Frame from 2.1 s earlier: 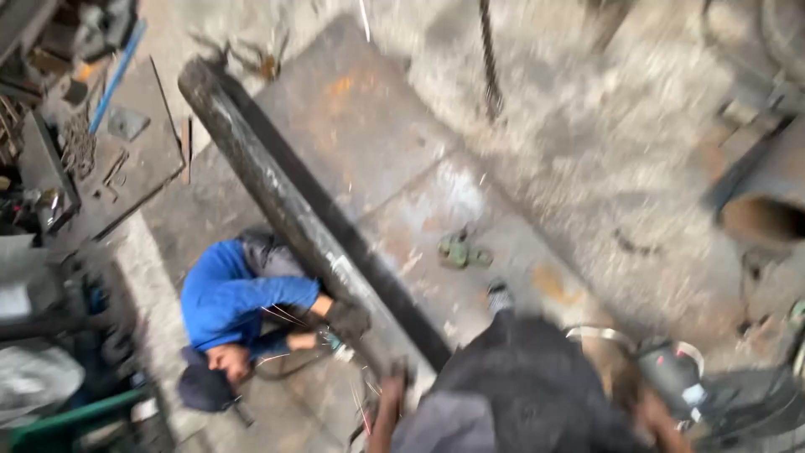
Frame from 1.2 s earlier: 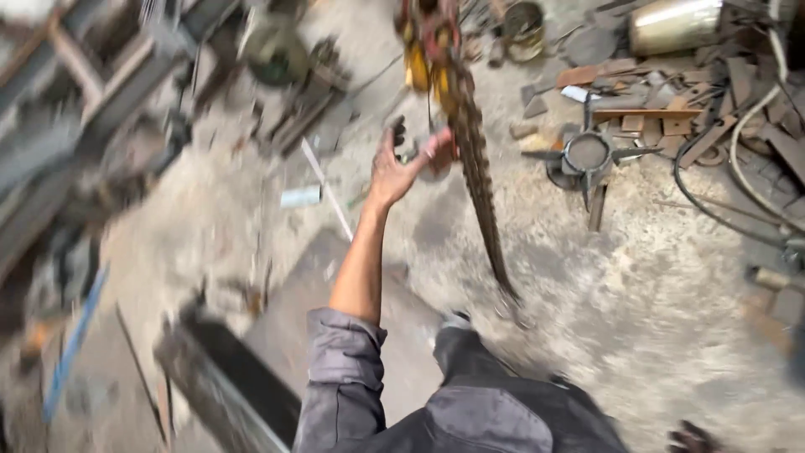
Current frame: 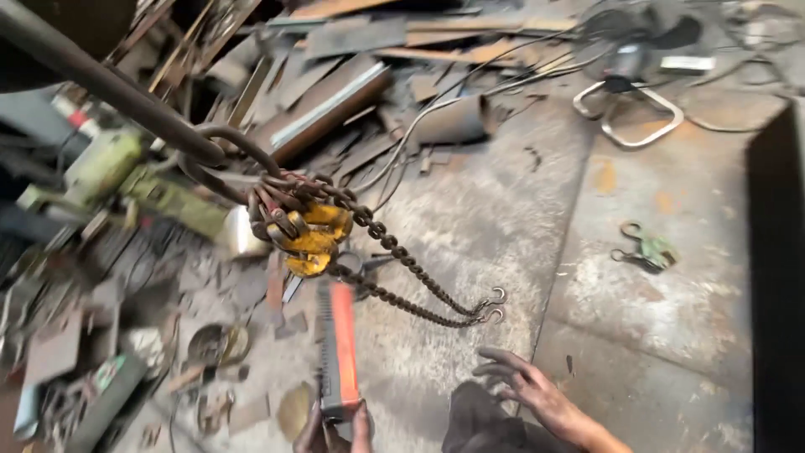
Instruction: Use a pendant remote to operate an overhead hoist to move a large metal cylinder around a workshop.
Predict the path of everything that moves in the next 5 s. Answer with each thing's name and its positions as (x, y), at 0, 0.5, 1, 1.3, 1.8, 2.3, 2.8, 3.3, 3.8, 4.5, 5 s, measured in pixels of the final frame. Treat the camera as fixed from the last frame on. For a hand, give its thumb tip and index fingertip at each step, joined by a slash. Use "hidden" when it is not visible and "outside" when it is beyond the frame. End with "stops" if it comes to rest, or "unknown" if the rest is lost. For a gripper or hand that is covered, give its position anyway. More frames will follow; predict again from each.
red pendant remote control: (338, 350) (423, 388) (466, 442) outside outside (400, 448) (361, 437) (351, 445) (356, 443) (386, 438) (385, 442)
left hand: (366, 407)/(333, 405) (379, 426)/(370, 395) (397, 418)/(435, 414) (390, 407)/(422, 387) outside outside/(406, 450) (355, 408)/(381, 433) (351, 446)/(373, 435) (342, 452)/(368, 438) (374, 431)/(390, 432) (369, 438)/(386, 436)
right hand: (515, 367)/(492, 348) (474, 367)/(462, 355) (510, 425)/(503, 411) (520, 440)/(510, 426) (491, 446)/(494, 434) (431, 425)/(432, 415) (382, 406)/(389, 402) (368, 410)/(377, 404) (385, 409)/(394, 404) (416, 407)/(423, 403) (419, 412)/(433, 410)

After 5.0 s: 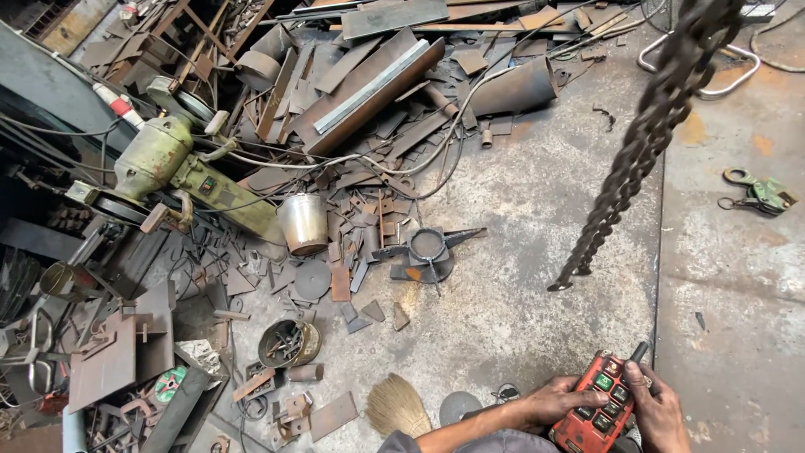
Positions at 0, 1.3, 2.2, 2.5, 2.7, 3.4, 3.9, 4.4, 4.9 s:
red pendant remote control: (596, 406) (634, 351) (704, 152) (699, 96) (729, 70) outside outside outside outside
left hand: (602, 396)/(608, 396) (645, 333)/(647, 337) (706, 137)/(713, 150) (703, 83)/(707, 97) (732, 56)/(736, 71) outside outside outside outside
right hand: (631, 366)/(631, 366) (667, 309)/(651, 314) (782, 377)/(791, 395) (798, 299)/(792, 312) (739, 290)/(747, 283) outside outside outside outside

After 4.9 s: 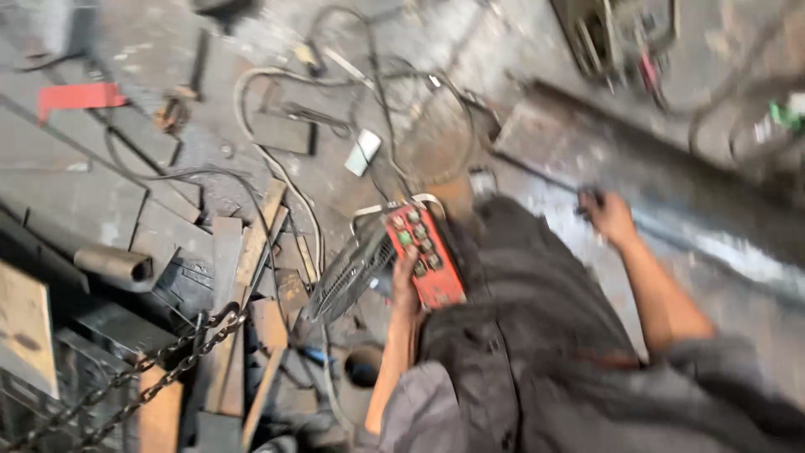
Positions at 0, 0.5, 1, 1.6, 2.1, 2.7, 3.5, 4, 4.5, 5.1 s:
red pendant remote control: (424, 255) (398, 182) (296, 94) outside outside outside outside outside outside outside
left hand: (418, 252)/(430, 238) (379, 176)/(396, 169) (278, 81)/(301, 83) outside outside outside outside outside outside outside
right hand: (583, 204)/(582, 203) (570, 224)/(570, 224) (477, 111)/(482, 109) (485, 133)/(489, 142) outside outside outside outside outside outside

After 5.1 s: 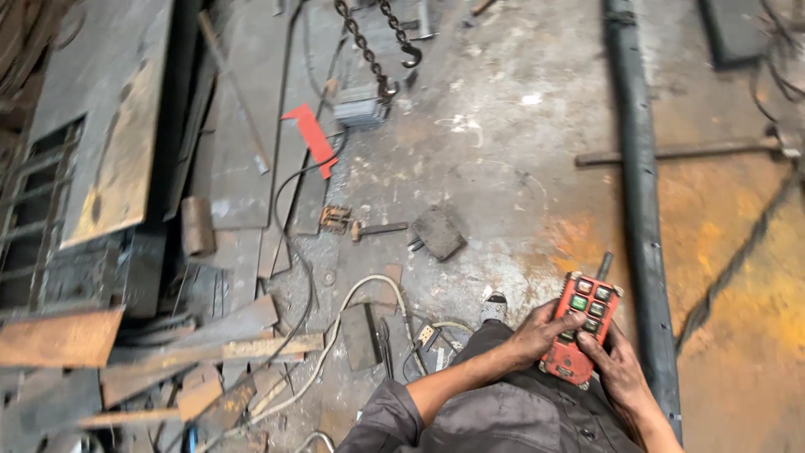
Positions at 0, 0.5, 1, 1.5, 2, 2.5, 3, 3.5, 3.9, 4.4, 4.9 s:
red pendant remote control: (579, 328) (588, 334) (545, 284) (618, 301) (646, 349) (651, 348) (651, 378) (706, 346) (680, 241) (612, 173) (613, 119)
left hand: (582, 318)/(590, 311) (595, 323)/(602, 317) (551, 285)/(558, 268) (618, 288)/(620, 293) (637, 341)/(648, 340) (642, 350)/(650, 333) (668, 392)/(674, 360) (732, 345)/(732, 320) (709, 231)/(708, 215) (637, 153)/(621, 144) (631, 99)/(608, 99)
right hand: (584, 336)/(583, 311) (592, 341)/(594, 314) (573, 294)/(578, 276) (652, 333)/(647, 317) (688, 391)/(681, 373) (693, 383)/(673, 353) (680, 386)/(663, 357) (726, 358)/(707, 340) (710, 247)/(682, 239) (629, 161)/(604, 172) (621, 106)/(599, 125)

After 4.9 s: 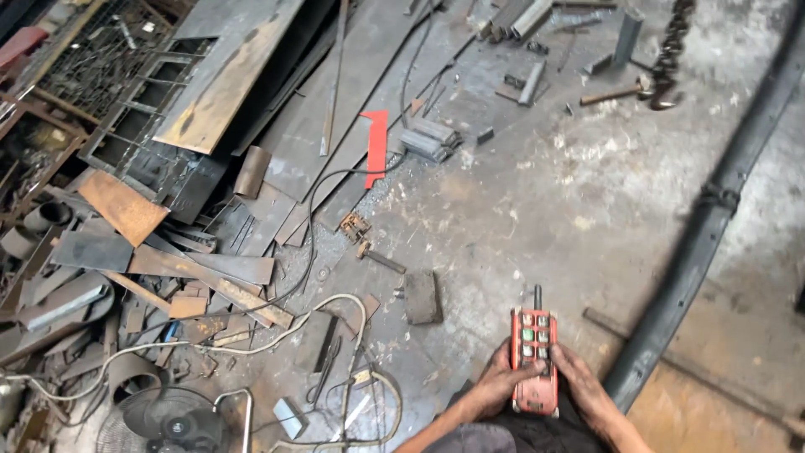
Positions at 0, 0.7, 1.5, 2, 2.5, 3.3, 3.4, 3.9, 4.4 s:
red pendant remote control: (535, 361) (501, 331) (432, 361) (383, 403) (373, 441) outside outside outside outside
hoist chain with hook: (669, 57) (669, 57) (669, 57) (228, 201) outside (302, 415) (343, 366) (387, 278) (408, 242)
left hand: (540, 366)/(536, 342) (506, 327)/(500, 311) (428, 355)/(430, 344) (375, 404)/(379, 387) (367, 447)/(367, 424) outside outside outside/(427, 452) outside/(440, 442)
right hand: (555, 351)/(537, 345) (531, 304)/(518, 307) (457, 207)/(469, 188) (223, 227)/(245, 176) (142, 439)/(158, 425) (353, 407)/(309, 426) (392, 385)/(357, 402) (401, 303)/(390, 299) (396, 246)/(396, 242)

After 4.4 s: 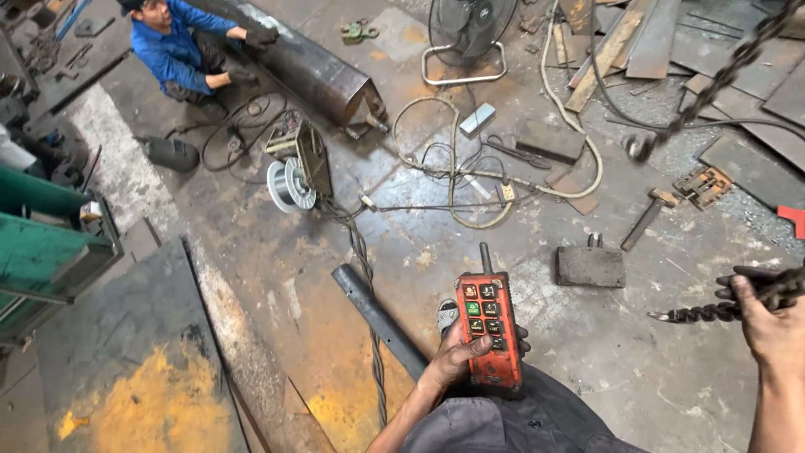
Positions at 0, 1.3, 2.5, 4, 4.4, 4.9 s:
red pendant remote control: (489, 331) (339, 249) (352, 174) (267, 62) (258, 44) (225, 29)
hoist chain with hook: (742, 305) (399, 74) (412, 97) (331, 6) outside outside
left hand: (487, 341)/(502, 311) (337, 253)/(345, 237) (354, 173)/(348, 174) (267, 53)/(261, 68) (264, 31)/(253, 49) (222, 20)/(218, 39)
right hand: (728, 281)/(734, 280) (415, 125)/(420, 112) (420, 151)/(423, 150) (348, 22)/(349, 19) outside outside

